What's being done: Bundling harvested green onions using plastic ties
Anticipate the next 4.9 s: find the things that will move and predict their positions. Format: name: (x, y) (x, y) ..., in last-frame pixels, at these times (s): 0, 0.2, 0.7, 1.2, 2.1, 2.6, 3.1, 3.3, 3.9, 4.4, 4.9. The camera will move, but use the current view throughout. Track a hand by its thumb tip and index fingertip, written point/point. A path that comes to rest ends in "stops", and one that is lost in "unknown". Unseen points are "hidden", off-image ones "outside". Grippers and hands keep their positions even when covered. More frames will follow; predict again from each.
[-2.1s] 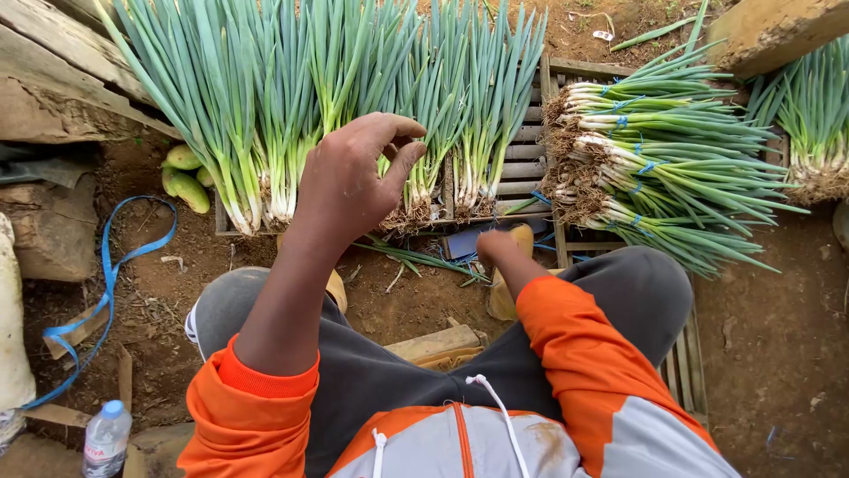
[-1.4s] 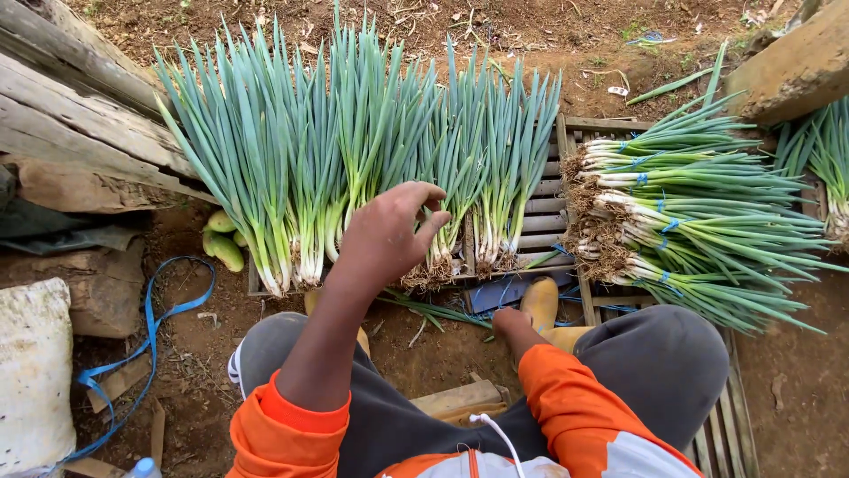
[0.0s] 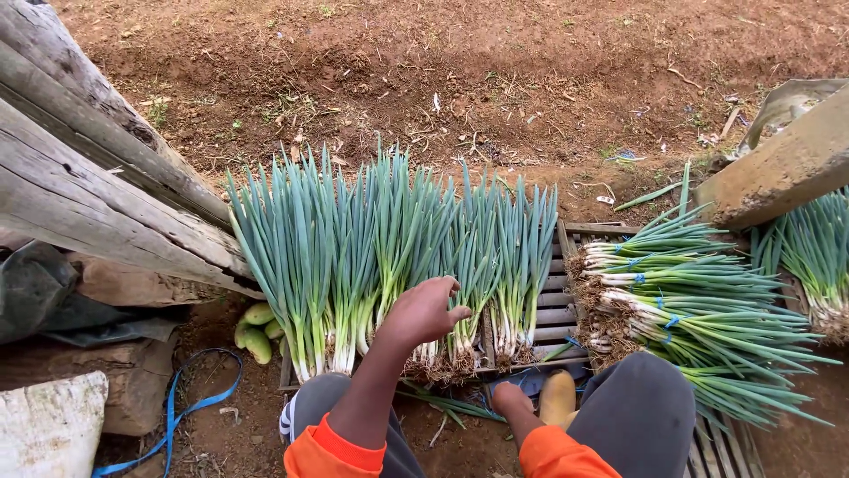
blue plastic tie: hidden hidden hidden (479, 361) (465, 279) (502, 239) (522, 221) (495, 209) (559, 180) (581, 208) (602, 264)
left hand: (471, 314)/(457, 293) (456, 316)/(442, 299) (455, 315)/(441, 297) (444, 318)/(428, 298) (457, 285)/(455, 295) (455, 249)/(458, 260) (436, 236)/(442, 248) (420, 237)/(427, 246) (501, 278)/(498, 281) (515, 322)/(513, 337) (503, 373)/(491, 377)
right hand: (504, 399)/(506, 394) (496, 401)/(499, 395) (483, 408)/(481, 402) (471, 402)/(477, 392) (486, 276)/(479, 283) (549, 230)/(547, 234) (612, 205)/(606, 209) (610, 209)/(603, 212) (508, 241)/(499, 254) (581, 211)/(571, 219) (653, 197)/(639, 202)

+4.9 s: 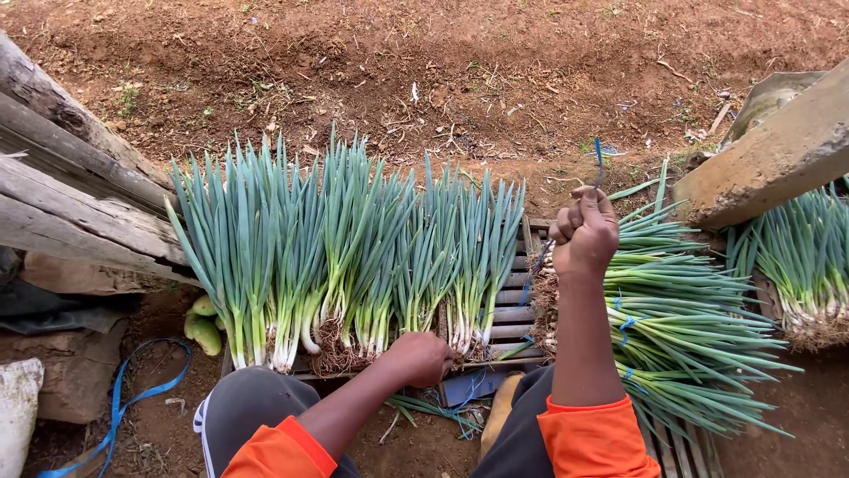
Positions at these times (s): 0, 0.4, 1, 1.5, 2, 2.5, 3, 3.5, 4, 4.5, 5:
blue plastic tie: (547, 259) (439, 304) (374, 236) (315, 222) (440, 234) (481, 285) (499, 287) (406, 314) (424, 279) (445, 240) (478, 227)
left hand: (449, 370)/(437, 373) (427, 260)/(440, 265) (265, 220)/(289, 226) (186, 235)/(216, 235) (430, 290)/(436, 316) (445, 336)/(441, 351) (428, 347)/(411, 368) (367, 339)/(379, 352) (409, 289)/(416, 305) (339, 257)/(329, 256) (358, 309)/(338, 298)
right hand: (594, 189)/(579, 194) (427, 265)/(422, 269) (458, 236)/(449, 244) (568, 196)/(556, 200) (429, 249)/(417, 256) (538, 198)/(521, 207) (610, 192)/(592, 196) (603, 195)/(582, 197) (408, 310)/(401, 319) (447, 245)/(441, 255) (469, 238)/(461, 241)

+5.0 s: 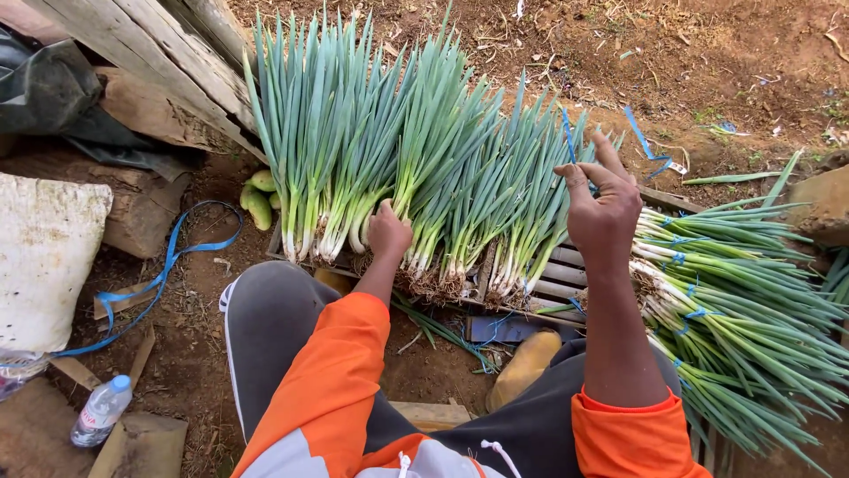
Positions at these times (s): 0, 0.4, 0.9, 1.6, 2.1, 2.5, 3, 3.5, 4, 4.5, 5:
blue plastic tie: (584, 153) (564, 143) (651, 171) (553, 192) (528, 151) (498, 148) (491, 153) (484, 159) (477, 164) (465, 173) (515, 190)
bunch of green onions: (422, 139) (416, 138) (435, 118) (570, 50) (481, 70) (469, 56) (481, 71) (483, 99) (427, 104) (420, 99) (354, 87)
left hand: (407, 223)/(390, 207) (406, 219)/(385, 214) (429, 172)/(419, 176) (538, 119)/(533, 118) (512, 157)/(495, 133) (479, 156)/(465, 147) (488, 165)/(464, 148) (473, 157)/(474, 155) (481, 164)/(467, 157) (479, 165)/(458, 153) (420, 125)/(412, 126)
right hand: (569, 162)/(557, 165) (555, 160)/(547, 158) (581, 168)/(560, 174) (577, 155)/(572, 151) (512, 154)/(510, 151) (481, 165)/(478, 163) (494, 162)/(490, 162) (504, 177)/(496, 188) (476, 197)/(475, 173) (471, 191)/(466, 185) (496, 188)/(493, 187)

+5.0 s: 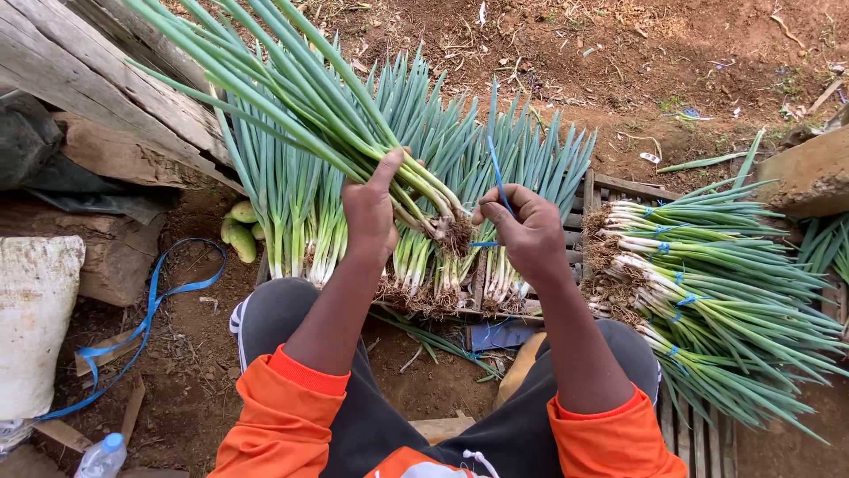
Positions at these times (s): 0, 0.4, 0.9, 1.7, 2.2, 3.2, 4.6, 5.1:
blue plastic tie: (504, 206) (522, 218) (491, 210) (462, 210) (496, 252) (528, 156) (497, 204) (506, 201)
bunch of green onions: (332, 122) (322, 116) (406, 127) (409, 127) (434, 131) (496, 139) (429, 125) (448, 133)
left hand: (401, 150)/(392, 150) (375, 139)/(368, 139) (437, 169)/(429, 155) (443, 182)/(434, 169) (423, 165)/(419, 160) (482, 229)/(465, 205) (467, 195)/(452, 178) (469, 195)/(460, 179)
right hand: (485, 205)/(482, 205) (514, 218)/(511, 218) (471, 216)/(477, 209) (458, 221)/(457, 222) (489, 198)/(486, 186) (483, 188)/(483, 187) (470, 218)/(476, 200) (484, 203)/(482, 204)

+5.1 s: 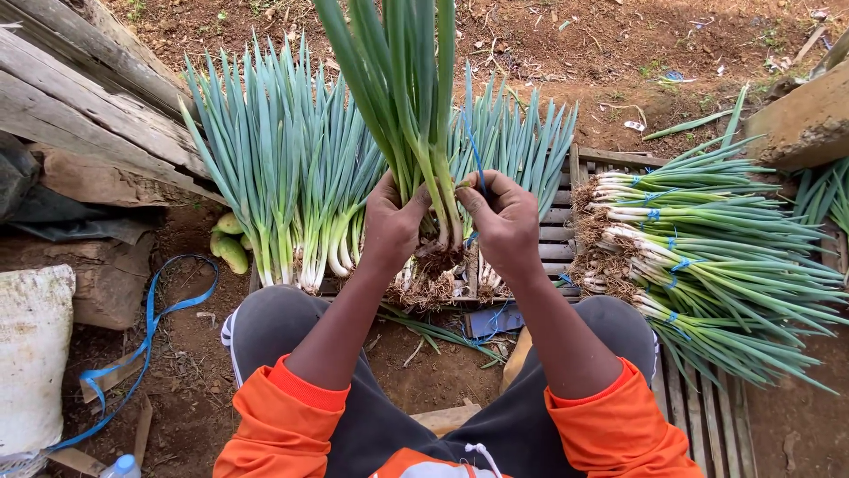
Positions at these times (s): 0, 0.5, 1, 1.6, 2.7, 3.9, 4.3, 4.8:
blue plastic tie: (480, 183) (485, 228) (496, 238) (452, 202) (452, 176) (452, 192) (429, 208) (448, 229)
bunch of green onions: (414, 119) (434, 129) (411, 132) (388, 132) (399, 138) (406, 113) (371, 91) (329, 94)
left hand: (441, 181)/(432, 165) (457, 196)/(447, 177) (419, 179)/(423, 166) (408, 175)/(410, 158) (414, 178)/(414, 166) (411, 145)/(416, 146) (372, 105)/(387, 109) (347, 107)/(358, 113)
right hand: (459, 188)/(457, 188) (506, 159)/(498, 162) (504, 173)/(507, 164) (436, 212)/(437, 209) (430, 209)/(430, 187) (443, 192)/(441, 198) (448, 226)/(444, 239) (466, 215)/(471, 229)

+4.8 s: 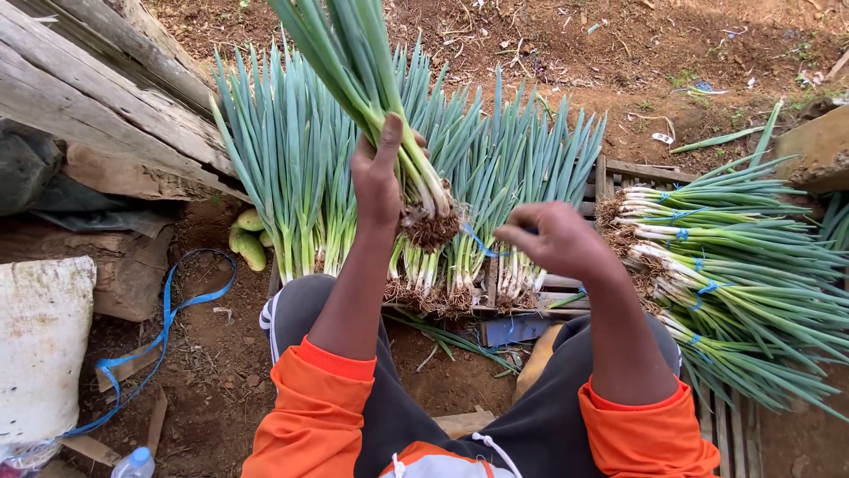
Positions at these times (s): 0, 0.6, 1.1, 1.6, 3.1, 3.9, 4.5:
blue plastic tie: (480, 244) (494, 211) hidden hidden hidden (485, 172) (486, 187)
bunch of green onions: (371, 104) (441, 117) (464, 126) (456, 122) (409, 131) (390, 95) (431, 92)
left hand: (391, 119)/(398, 123) (453, 171)/(459, 158) (475, 184)/(478, 180) (494, 196)/(483, 190) (457, 181)/(446, 168) (458, 151)/(418, 125) (469, 145)/(460, 153)
right hand: (500, 231)/(505, 245) (484, 234)/(485, 210) (490, 250)/(490, 242) (495, 249)/(494, 238) (477, 240)/(475, 234) (470, 189)/(472, 187) (504, 183)/(489, 176)

